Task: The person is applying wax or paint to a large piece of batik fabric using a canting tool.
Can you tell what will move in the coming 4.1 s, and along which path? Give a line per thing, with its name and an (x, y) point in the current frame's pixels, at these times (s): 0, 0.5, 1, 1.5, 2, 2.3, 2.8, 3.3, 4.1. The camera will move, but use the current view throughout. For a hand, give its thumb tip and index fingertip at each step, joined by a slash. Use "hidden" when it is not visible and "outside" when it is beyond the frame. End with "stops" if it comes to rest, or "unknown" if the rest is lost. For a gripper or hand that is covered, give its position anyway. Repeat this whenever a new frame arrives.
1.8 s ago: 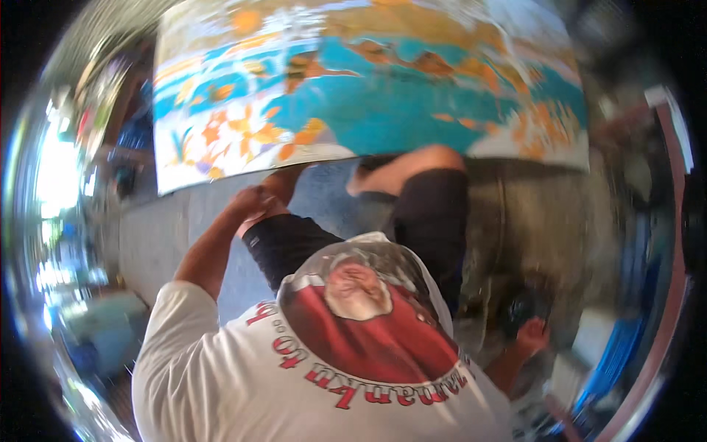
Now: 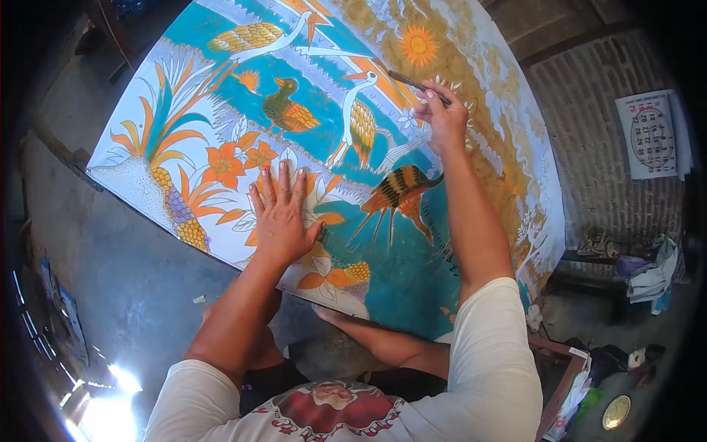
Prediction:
dark-handled wax brush: (418, 85) (415, 81) (423, 93) (431, 102) (436, 112) (441, 118) (460, 134) (483, 328) (376, 433)
right hand: (428, 90)/(425, 84) (424, 85)/(420, 78) (433, 98)/(429, 90) (440, 109)/(437, 100) (445, 119)/(441, 111) (450, 126)/(447, 118) (476, 145)/(471, 138) (491, 338)/(488, 331) (377, 437)/(376, 434)

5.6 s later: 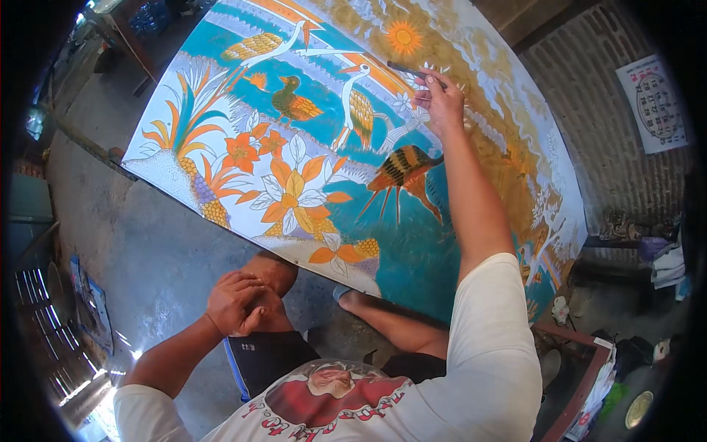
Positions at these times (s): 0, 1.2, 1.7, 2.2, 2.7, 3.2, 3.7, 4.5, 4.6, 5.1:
dark-handled wax brush: (416, 73) (419, 85) (425, 93) (432, 99) (437, 105) (445, 109) (481, 272) (403, 439) (399, 437) (460, 436)
left hand: (262, 312)/(263, 292) (267, 312)/(267, 290) (267, 314)/(266, 290) (267, 313)/(267, 290) (268, 313)/(267, 290) (268, 312)/(269, 289) (272, 296)/(272, 268) (257, 252)/(236, 233) (259, 252)/(238, 232) (273, 287)/(258, 260)
right hand: (429, 77)/(423, 71) (431, 90)/(424, 84) (436, 98)/(430, 91) (442, 104)/(436, 97) (447, 108)/(441, 102) (456, 113)/(450, 107) (495, 283)/(491, 274) outside/(404, 439) (400, 439)/(399, 436) (457, 441)/(455, 441)

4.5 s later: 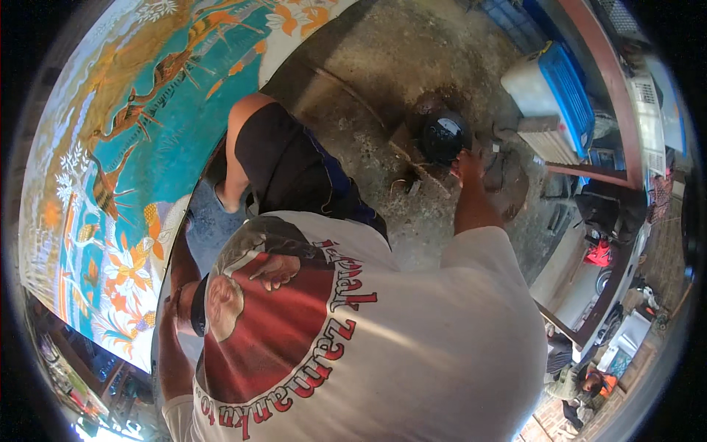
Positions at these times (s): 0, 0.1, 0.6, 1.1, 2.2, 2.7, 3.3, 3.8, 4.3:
dark-handled wax brush: (458, 152) (454, 155) (456, 81) (56, 170) (66, 189) (68, 181) stops
left hand: (177, 291)/(176, 300) (175, 290)/(175, 300) (188, 288)/(181, 291) (178, 302)/(175, 300) stops
right hand: (462, 152)/(460, 151) (457, 156)/(454, 154) (467, 88)/(462, 92) (55, 152)/(54, 155) (65, 185)/(65, 187) (67, 177)/(66, 180) stops

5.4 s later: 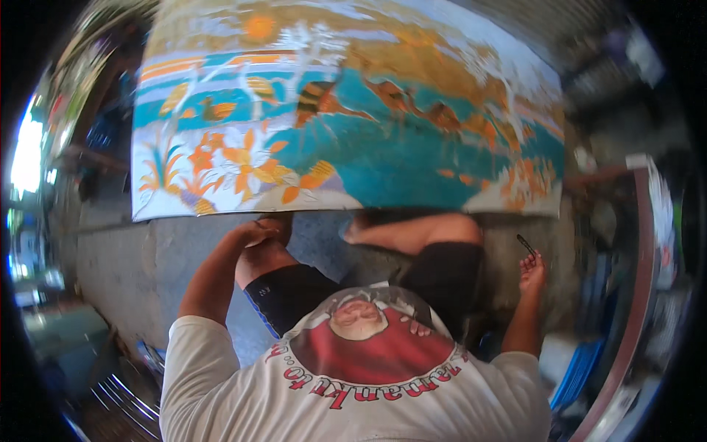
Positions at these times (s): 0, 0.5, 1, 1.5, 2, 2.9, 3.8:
dark-handled wax brush: (529, 248) (479, 337) (517, 334) (455, 61) (257, 41) stops
left hand: (275, 234)/(263, 226) (241, 224)/(222, 217) (260, 241)/(243, 232) (259, 249)/(252, 239) (245, 245)/(240, 246) stops
right hand: (538, 254)/(534, 250) (480, 341)/(478, 338) (520, 341)/(517, 338) (476, 68)/(464, 63) (265, 37)/(262, 36) stops

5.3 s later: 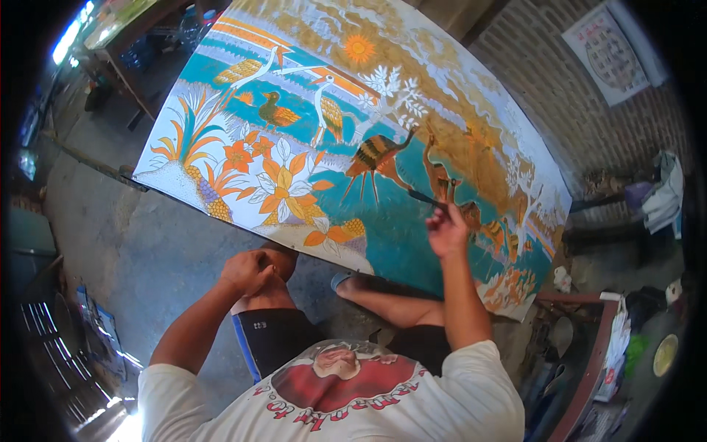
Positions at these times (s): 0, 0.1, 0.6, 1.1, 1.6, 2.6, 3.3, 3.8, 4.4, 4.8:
dark-handled wax brush: (432, 202) (452, 222) (476, 416) (471, 416) (467, 415) (377, 84) (368, 84) (342, 70) stops
left hand: (270, 269)/(263, 258) (271, 270)/(263, 257) (291, 268)/(274, 252) (268, 248)/(245, 230) (279, 271)/(260, 258) (257, 277)/(253, 270) stops
right hand: (452, 204)/(443, 201) (476, 228)/(466, 225) (481, 423)/(479, 417) (420, 424)/(418, 422) (466, 426)/(464, 422) (389, 84)/(384, 82) (378, 82)/(373, 80) (351, 72)/(347, 68) stops

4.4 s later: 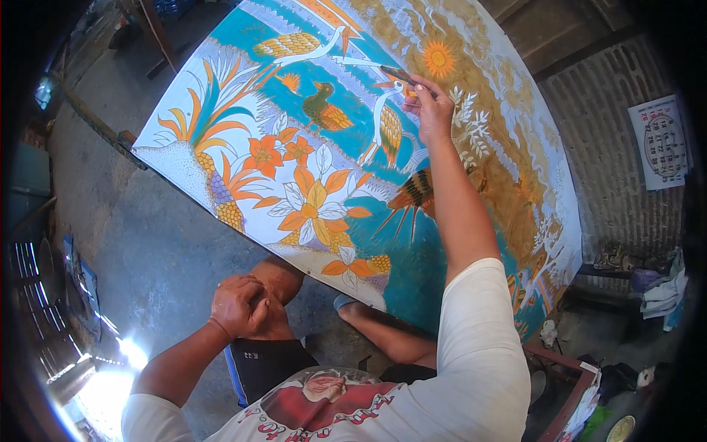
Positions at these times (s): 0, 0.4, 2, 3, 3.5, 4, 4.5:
dark-handled wax brush: (408, 80) (406, 79) (416, 82) (421, 91) (429, 99) (430, 129) (499, 310)
left hand: (265, 305)/(260, 292) (265, 305)/(260, 292) (264, 304)/(261, 292) (266, 304)/(260, 294) (265, 303)/(260, 293) (267, 301)/(263, 290) (284, 294)/(270, 271)
right hand: (419, 86)/(414, 79) (419, 84)/(413, 77) (428, 87)/(423, 80) (431, 95)/(427, 89) (439, 104)/(434, 97) (457, 144)/(448, 137) (509, 325)/(507, 318)

